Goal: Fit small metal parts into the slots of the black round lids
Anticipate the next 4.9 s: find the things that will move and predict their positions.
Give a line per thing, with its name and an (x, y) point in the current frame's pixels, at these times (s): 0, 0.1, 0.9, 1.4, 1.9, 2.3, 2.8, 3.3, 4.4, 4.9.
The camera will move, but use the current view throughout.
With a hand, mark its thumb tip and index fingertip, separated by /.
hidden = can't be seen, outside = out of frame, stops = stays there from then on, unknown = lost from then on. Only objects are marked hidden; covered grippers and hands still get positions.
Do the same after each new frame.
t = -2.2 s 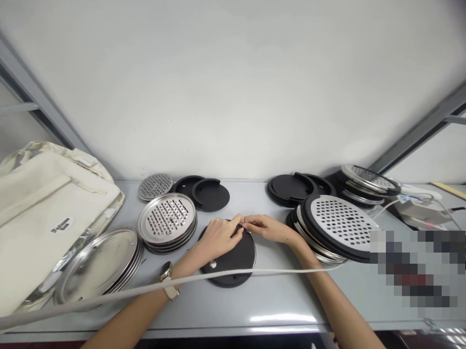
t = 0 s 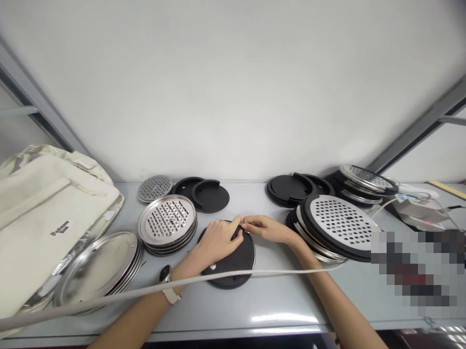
left hand: (240, 231)/(239, 227) (241, 231)/(239, 227) (239, 231)/(238, 225) (240, 231)/(238, 227) (240, 232)/(239, 228) (241, 232)/(240, 228) (240, 231)/(241, 218) (240, 231)/(244, 229) stops
right hand: (243, 225)/(247, 235) (244, 225)/(247, 235) (244, 225)/(256, 231) (244, 226)/(256, 230) (244, 229)/(253, 232) (244, 227)/(245, 235) (244, 226)/(250, 235) stops

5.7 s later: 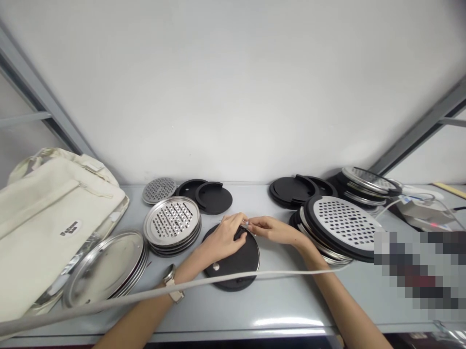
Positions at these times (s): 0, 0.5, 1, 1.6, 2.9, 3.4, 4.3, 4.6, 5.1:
left hand: (244, 234)/(249, 226) (243, 234)/(249, 228) (244, 234)/(250, 228) (244, 235)/(250, 228) (241, 230)/(246, 225) (241, 231)/(246, 221) (240, 233)/(243, 207) (240, 233)/(243, 207) (237, 226)/(240, 208)
right hand: (249, 227)/(256, 235) (248, 229)/(255, 237) (248, 228)/(256, 237) (248, 227)/(258, 234) (245, 226)/(253, 235) (245, 227)/(253, 236) (245, 227)/(253, 236) (245, 226)/(255, 235) (249, 216)/(259, 225)

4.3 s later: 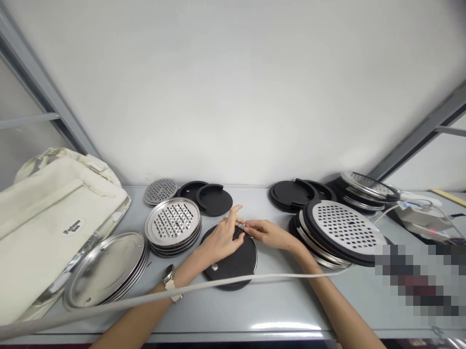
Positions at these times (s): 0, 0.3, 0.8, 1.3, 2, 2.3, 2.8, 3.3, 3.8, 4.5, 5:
left hand: (240, 235)/(243, 209) (240, 235)/(243, 209) (237, 228)/(240, 210) (238, 232)/(235, 231) (241, 231)/(236, 229) (239, 230)/(236, 227) (237, 231)/(233, 232) (239, 235)/(236, 236) (239, 234)/(242, 227) (241, 235)/(243, 221) (239, 234)/(243, 222)
right hand: (245, 229)/(253, 238) (245, 228)/(255, 237) (249, 219)/(259, 227) (244, 225)/(253, 232) (243, 228)/(252, 237) (245, 228)/(256, 236) (244, 228)/(254, 234) (246, 231)/(255, 236) (245, 230)/(254, 237) stops

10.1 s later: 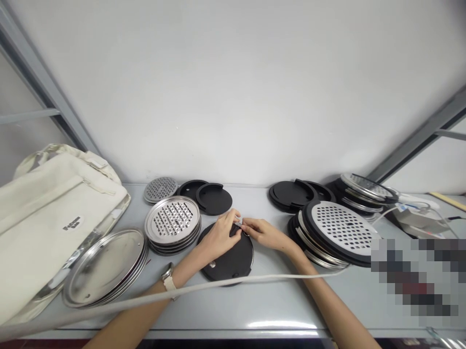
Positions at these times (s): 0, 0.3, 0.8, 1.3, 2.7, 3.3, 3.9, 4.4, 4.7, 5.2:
left hand: (238, 231)/(242, 221) (238, 231)/(242, 221) (238, 231)/(242, 221) (239, 231)/(244, 224) (232, 247)/(244, 222) (234, 246)/(245, 225) (237, 249)/(248, 225) stops

